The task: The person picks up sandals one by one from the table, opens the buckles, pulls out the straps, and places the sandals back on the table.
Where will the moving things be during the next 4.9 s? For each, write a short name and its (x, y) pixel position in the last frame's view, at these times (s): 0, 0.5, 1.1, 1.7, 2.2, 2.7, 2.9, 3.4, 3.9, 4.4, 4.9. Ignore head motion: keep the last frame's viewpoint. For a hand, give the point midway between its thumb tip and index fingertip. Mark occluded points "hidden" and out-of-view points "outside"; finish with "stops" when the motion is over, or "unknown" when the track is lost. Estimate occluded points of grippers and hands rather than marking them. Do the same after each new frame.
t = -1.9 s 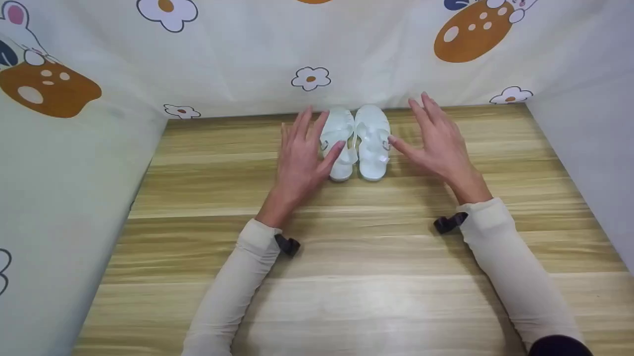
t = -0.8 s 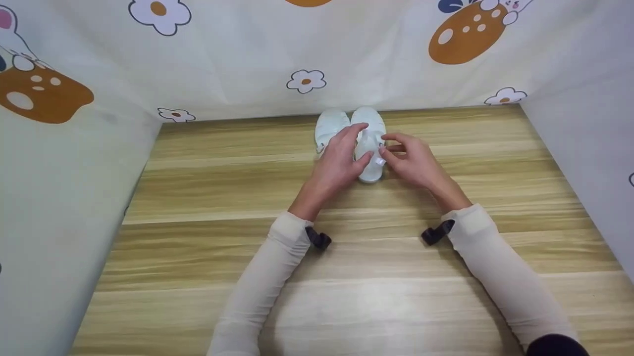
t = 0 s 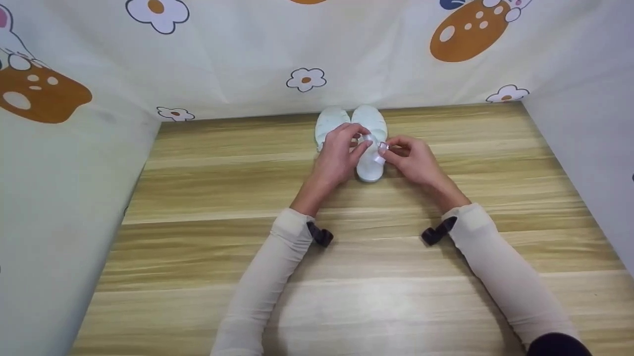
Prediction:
white buckle sandal: (369, 143) (372, 146) (381, 159) (388, 175) (380, 192) stops
left hand: (367, 142) (367, 144) (378, 153) (382, 181) (372, 200) (367, 203) (367, 204) (386, 195) (390, 207) stops
right hand: (376, 153) (380, 151) (398, 161) (410, 179) (396, 202) (392, 211) (392, 211) (393, 208) stops

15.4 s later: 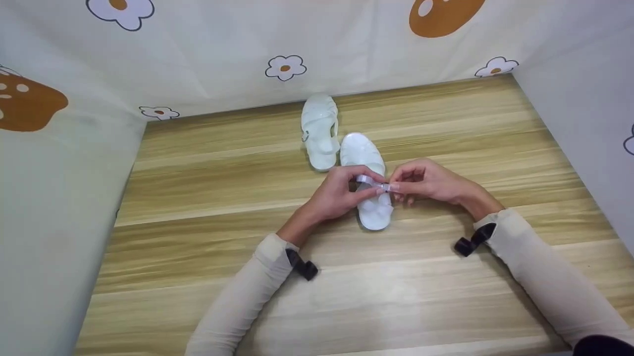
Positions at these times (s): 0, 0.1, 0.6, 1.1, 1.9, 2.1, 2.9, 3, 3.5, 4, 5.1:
white buckle sandal: (368, 182) (368, 182) (368, 182) (368, 182) (367, 182) (368, 182) (368, 181) (368, 181) (368, 181) (368, 181) (373, 144)
left hand: (379, 189) (380, 189) (382, 190) (380, 190) (381, 188) (377, 186) (377, 177) (376, 175) (358, 173) (359, 179) (361, 147)
right hand: (389, 194) (388, 194) (388, 195) (389, 196) (385, 189) (384, 189) (383, 189) (382, 188) (383, 187) (382, 184) (389, 142)

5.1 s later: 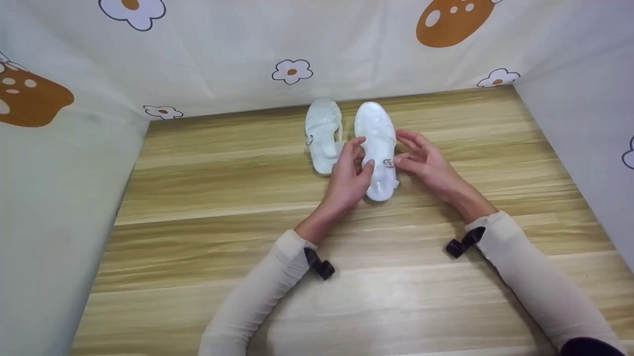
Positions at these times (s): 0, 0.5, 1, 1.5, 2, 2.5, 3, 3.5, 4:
white buckle sandal: (377, 150) (377, 137) (376, 134) stops
white buckle sandal: (324, 136) (324, 136) (324, 136) (324, 136) (324, 136) (323, 137) (323, 137) (326, 138) (329, 150)
left hand: (365, 153) (366, 135) (362, 131) (367, 127) (327, 116) (304, 130) (303, 141) (309, 143) (313, 157)
right hand: (392, 148) (389, 133) (387, 127) (390, 124) (369, 119) (337, 139) (325, 143) (330, 146) (335, 163)

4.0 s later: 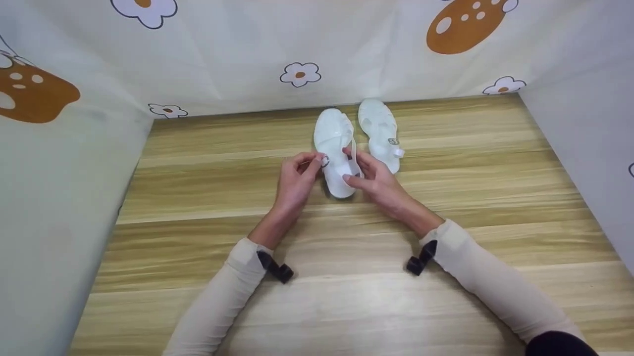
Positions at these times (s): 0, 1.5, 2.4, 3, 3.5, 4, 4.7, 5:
white buckle sandal: (337, 153) (351, 191) stops
left hand: (319, 160) (330, 200) (330, 204) stops
right hand: (341, 166) (361, 190) (339, 204) stops

